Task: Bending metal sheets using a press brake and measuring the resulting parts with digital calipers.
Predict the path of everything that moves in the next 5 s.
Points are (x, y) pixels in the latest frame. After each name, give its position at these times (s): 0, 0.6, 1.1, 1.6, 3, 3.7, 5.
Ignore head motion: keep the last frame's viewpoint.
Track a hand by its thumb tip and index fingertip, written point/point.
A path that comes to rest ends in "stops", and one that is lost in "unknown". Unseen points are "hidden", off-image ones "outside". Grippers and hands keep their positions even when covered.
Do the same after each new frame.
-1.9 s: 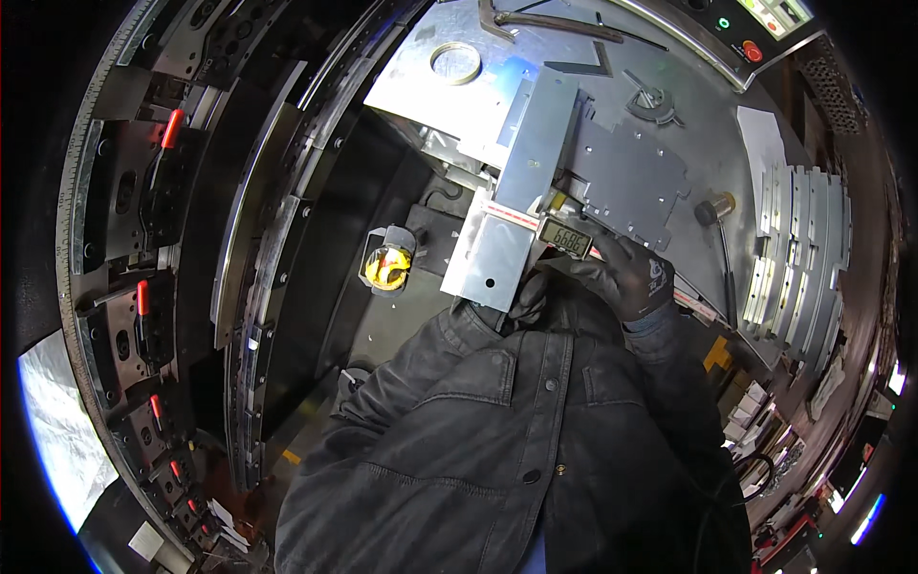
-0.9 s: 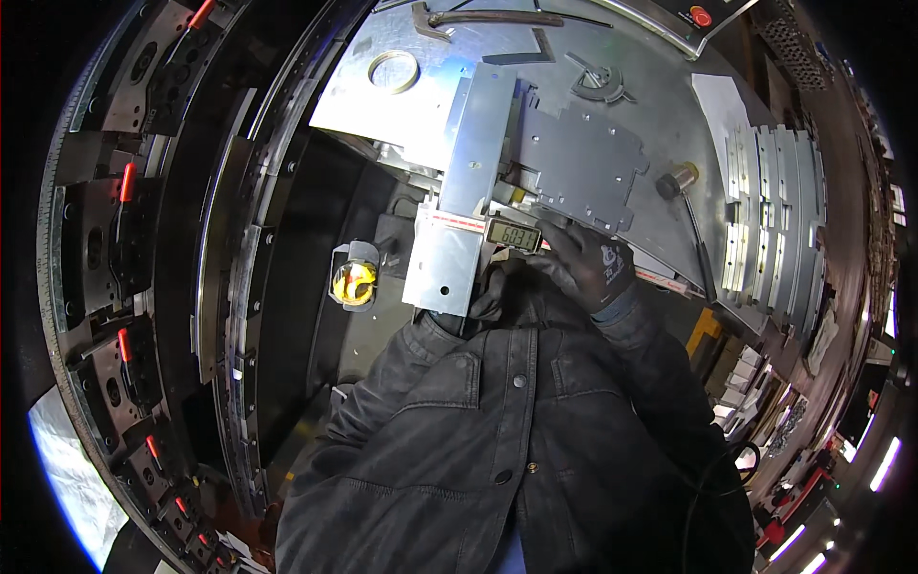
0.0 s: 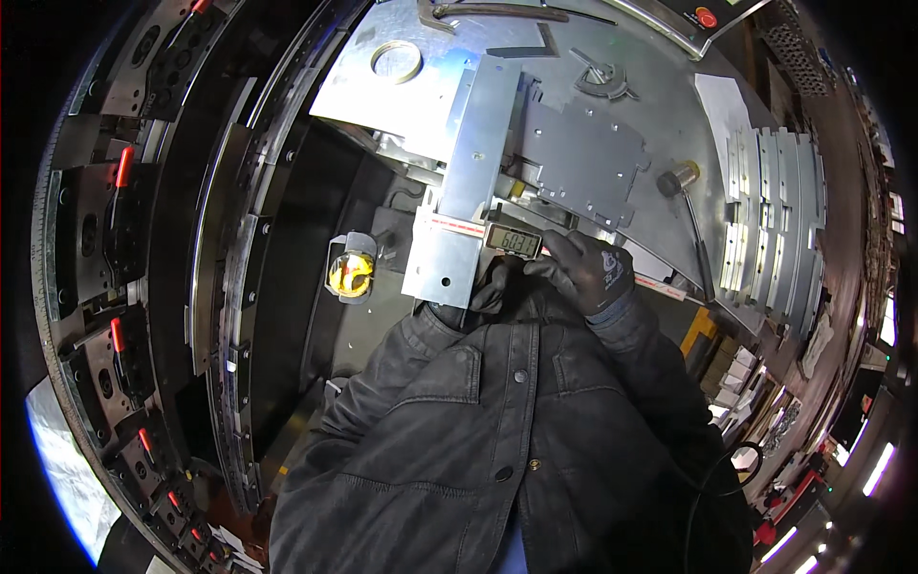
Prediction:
long bent sheet metal part: (469, 187) (468, 187) (459, 190) (453, 191) (476, 185) (513, 199) (494, 197)
digital caliper: (514, 241) (512, 243) (540, 121) (531, 101) (588, 75) (579, 202) (563, 197)
left hand: (450, 233)/(494, 251) (458, 238)/(466, 255) (464, 248)/(463, 206) (431, 230)/(474, 201) (434, 236)/(474, 218) (490, 276)/(491, 233) (473, 236)/(493, 219)
right hand: (545, 261)/(550, 227) (543, 262)/(545, 224) (565, 144)/(566, 115) (559, 119)/(553, 99) (599, 105)/(605, 76) (619, 232)/(617, 189) (600, 228)/(620, 202)

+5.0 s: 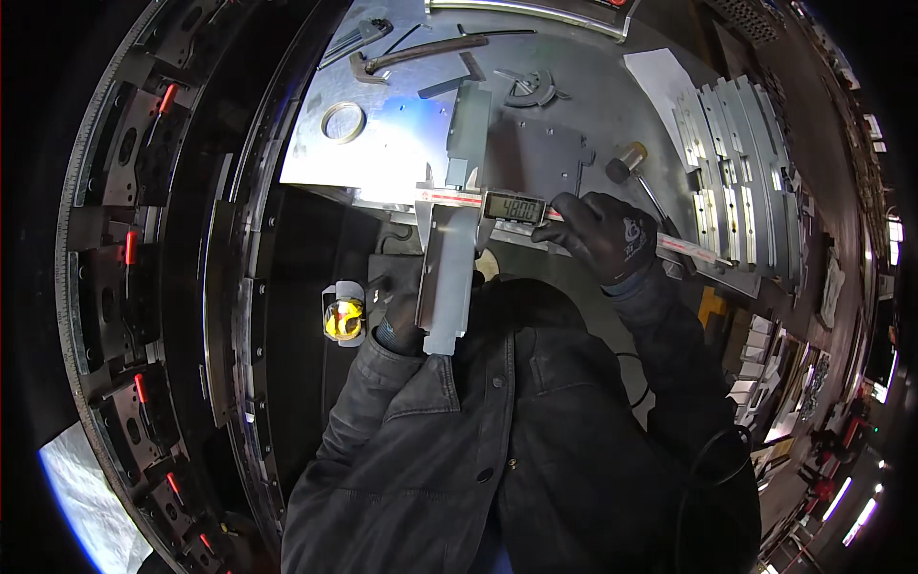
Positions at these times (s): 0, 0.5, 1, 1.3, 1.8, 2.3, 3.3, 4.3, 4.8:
long bent sheet metal part: (456, 224) (455, 220) (461, 220) (466, 218) (458, 217) (450, 220) (446, 230) (460, 164) (238, 128)
digital caliper: (514, 210) (513, 206) (525, 222) (520, 261) (512, 262) (515, 112) (509, 112) (616, 86) (619, 150)
left hand: (442, 264)/(461, 245) (424, 255)/(454, 247) (399, 247)/(446, 238) (392, 254)/(432, 238) (395, 252)/(441, 237) (392, 271)/(434, 260) (397, 293)/(418, 273) (472, 233)/(463, 193) (272, 159)/(266, 90)
right hand: (556, 229)/(568, 200) (554, 226)/(570, 199) (555, 242)/(554, 198) (562, 272)/(560, 237) (562, 272)/(557, 240) (551, 127)/(545, 98) (540, 127)/(541, 99) (625, 119)/(631, 90) (626, 190)/(642, 148)

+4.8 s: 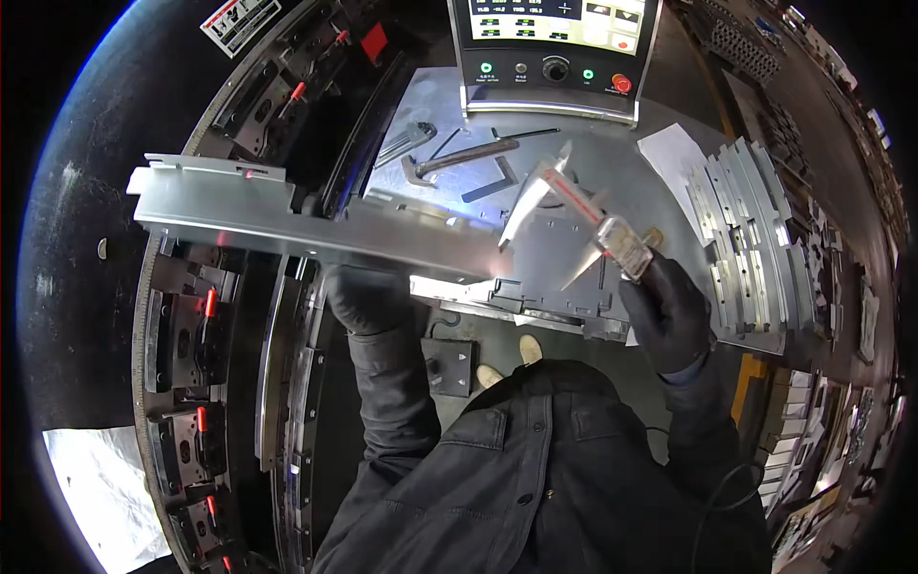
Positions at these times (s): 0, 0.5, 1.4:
long bent sheet metal part: (316, 230) (400, 349) (419, 377)
digital caliper: (622, 245) (587, 222) (550, 229)
left hand: (344, 260)/(336, 199) (475, 304)/(452, 296) (493, 311)/(484, 305)
right hand: (632, 280)/(641, 241) (620, 256)/(628, 218) (584, 258)/(605, 238)

